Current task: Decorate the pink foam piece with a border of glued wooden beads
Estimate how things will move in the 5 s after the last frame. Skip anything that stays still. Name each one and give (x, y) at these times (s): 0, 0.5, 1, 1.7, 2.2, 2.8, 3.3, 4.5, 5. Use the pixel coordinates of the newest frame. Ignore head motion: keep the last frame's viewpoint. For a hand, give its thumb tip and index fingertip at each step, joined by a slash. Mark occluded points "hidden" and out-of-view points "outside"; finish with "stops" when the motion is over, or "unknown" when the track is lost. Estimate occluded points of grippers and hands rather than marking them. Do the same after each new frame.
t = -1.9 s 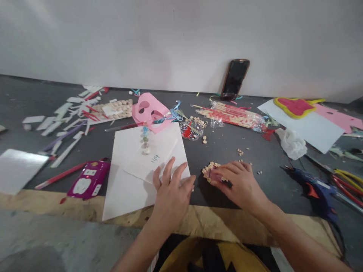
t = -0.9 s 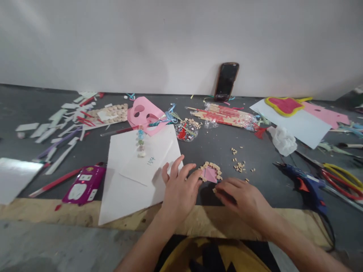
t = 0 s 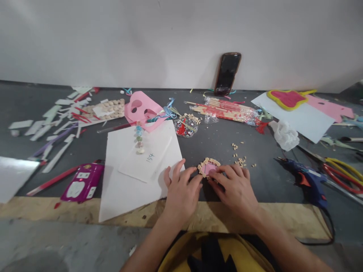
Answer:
blue hot glue gun: (308, 178) (308, 178) (308, 178) (308, 178) (308, 178) (308, 178) (309, 179) (311, 213) (305, 211)
left hand: (198, 183)/(203, 177) (202, 184)/(209, 180) (202, 184)/(209, 180) (206, 175)/(212, 173) (207, 178)/(213, 176) (231, 175)/(232, 178) (227, 175)/(228, 176) (266, 188)/(253, 185) (263, 189)/(251, 186)
right hand: (213, 179)/(210, 175) (219, 182)/(217, 181) (217, 179)/(215, 176) (233, 178)/(229, 176) (228, 174)/(227, 178) (286, 189)/(278, 182) (305, 183)/(310, 193) (315, 225)/(284, 216) (310, 223)/(285, 221)

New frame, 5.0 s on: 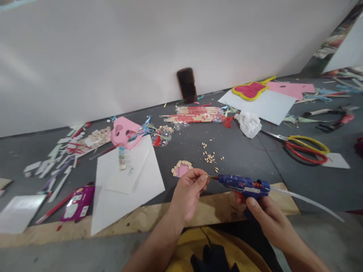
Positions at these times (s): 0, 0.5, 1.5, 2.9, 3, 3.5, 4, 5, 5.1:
blue hot glue gun: (248, 187) (249, 188) (252, 189) (262, 160) stops
small wooden bead: (208, 177) (208, 178) (209, 178) (202, 179) (201, 178) (199, 177) (203, 176) (198, 178) (196, 177)
small wooden bead: hidden hidden hidden hidden hidden (212, 157) (207, 177) hidden hidden
left hand: (208, 175)/(205, 175) (210, 176)/(206, 177) (210, 176)/(207, 178) (202, 176)/(200, 179) (201, 176)/(199, 178) (200, 174)/(198, 177) (204, 175)/(203, 177) (196, 176)/(196, 179) (194, 175)/(194, 177)
right hand: (248, 196)/(240, 201) (248, 197)/(242, 203) (251, 198)/(242, 203) (223, 168)/(219, 168) (221, 167)/(217, 168) (215, 158)/(214, 161) (210, 177)/(207, 180) (260, 159)/(259, 157) (271, 164)/(278, 167)

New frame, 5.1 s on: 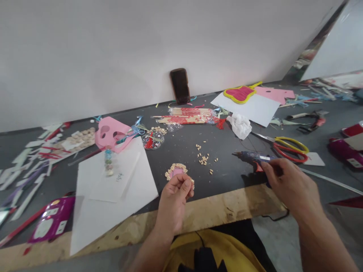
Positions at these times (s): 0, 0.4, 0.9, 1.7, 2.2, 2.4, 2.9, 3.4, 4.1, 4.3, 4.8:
blue hot glue gun: (258, 160) (264, 163) (267, 175) (243, 187) (243, 187) (243, 188) (247, 184) (256, 158) stops
small wooden bead: (192, 181) (195, 181) (199, 181) (200, 182) (200, 182) (200, 183) (198, 181) (193, 183) (197, 184) (198, 184) (200, 186)
small wooden bead: hidden hidden hidden (216, 160) (216, 160) (216, 160) (216, 160) (216, 160) (214, 159) (204, 180) (200, 188)
left hand: (190, 178)/(189, 181) (195, 179)/(192, 181) (199, 180)/(197, 182) (199, 179)/(198, 182) (199, 180)/(198, 182) (199, 179)/(198, 182) (196, 178)/(196, 180) (191, 181)/(191, 182) (195, 182)/(195, 186) (196, 182)/(196, 185) (201, 184)/(200, 188)
right hand: (262, 164)/(267, 166) (260, 169)/(268, 172) (262, 180)/(249, 177) (241, 197)/(240, 209) (242, 199)/(239, 205) (241, 197)/(240, 208) (248, 191)/(242, 198) (255, 156)/(265, 166) (219, 158)/(217, 159) (212, 178)/(207, 178) (209, 188)/(203, 187)

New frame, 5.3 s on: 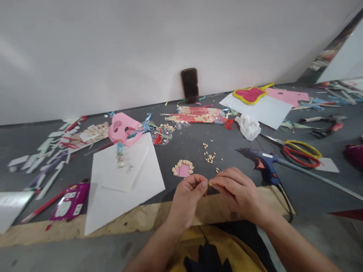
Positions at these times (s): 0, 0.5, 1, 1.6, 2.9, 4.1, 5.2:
small wooden bead: (208, 182) (209, 184) (210, 184) (199, 180) (165, 179) (91, 196) (125, 190)
left hand: (209, 180)/(208, 186) (210, 182)/(207, 185) (209, 184)/(204, 175) (198, 178)/(192, 171) (163, 178)/(160, 174) (87, 196)/(82, 193) (120, 189)/(118, 186)
right hand: (216, 184)/(210, 185) (215, 186)/(211, 187) (214, 188)/(212, 187) (225, 183)/(218, 184) (186, 188)/(189, 188) (176, 176)/(178, 172) (182, 177)/(182, 173)

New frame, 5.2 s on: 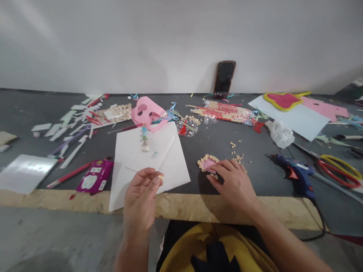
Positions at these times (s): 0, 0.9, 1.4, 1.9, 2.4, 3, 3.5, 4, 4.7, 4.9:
small wooden bead: (161, 177) (165, 178) (164, 178) (165, 178) (165, 179) (183, 178) (191, 178) (190, 181) stops
left hand: (158, 175)/(153, 171) (162, 176)/(157, 173) (162, 177)/(158, 174) (163, 177)/(159, 174) (162, 177)/(159, 175) (182, 176)/(177, 172) (190, 177)/(185, 173) (189, 179)/(185, 175) (188, 180)/(185, 177) (188, 181)/(184, 179)
right hand: (210, 174)/(210, 170) (210, 174)/(211, 171) (210, 172)/(210, 172) (213, 177)/(212, 173) (213, 176)/(212, 172) (252, 174)/(245, 171) (222, 169)/(221, 167) (215, 165)/(209, 161) (210, 167)/(204, 164) (222, 160)/(212, 155)

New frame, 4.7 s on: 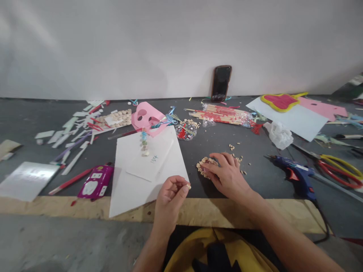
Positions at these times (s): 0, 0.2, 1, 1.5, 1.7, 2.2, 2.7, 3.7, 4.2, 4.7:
small wooden bead: (189, 187) (188, 187) (188, 189) (189, 190) (189, 190) (190, 191) (191, 191) (197, 194) (232, 196) hidden
left hand: (187, 185)/(184, 181) (187, 185)/(184, 183) (186, 187)/(183, 184) (187, 188)/(184, 185) (187, 188)/(184, 185) (188, 189)/(185, 186) (189, 190)/(186, 187) (196, 192)/(192, 187) (232, 193)/(225, 187) (247, 187)/(247, 187)
right hand: (209, 170)/(203, 167) (221, 163)/(211, 159) (228, 166)/(221, 164) (226, 167)/(219, 165) (229, 169)/(221, 167) (228, 171)/(219, 169) (225, 177)/(215, 175) (224, 186)/(217, 183) (297, 192)/(291, 186) (307, 181)/(304, 177)

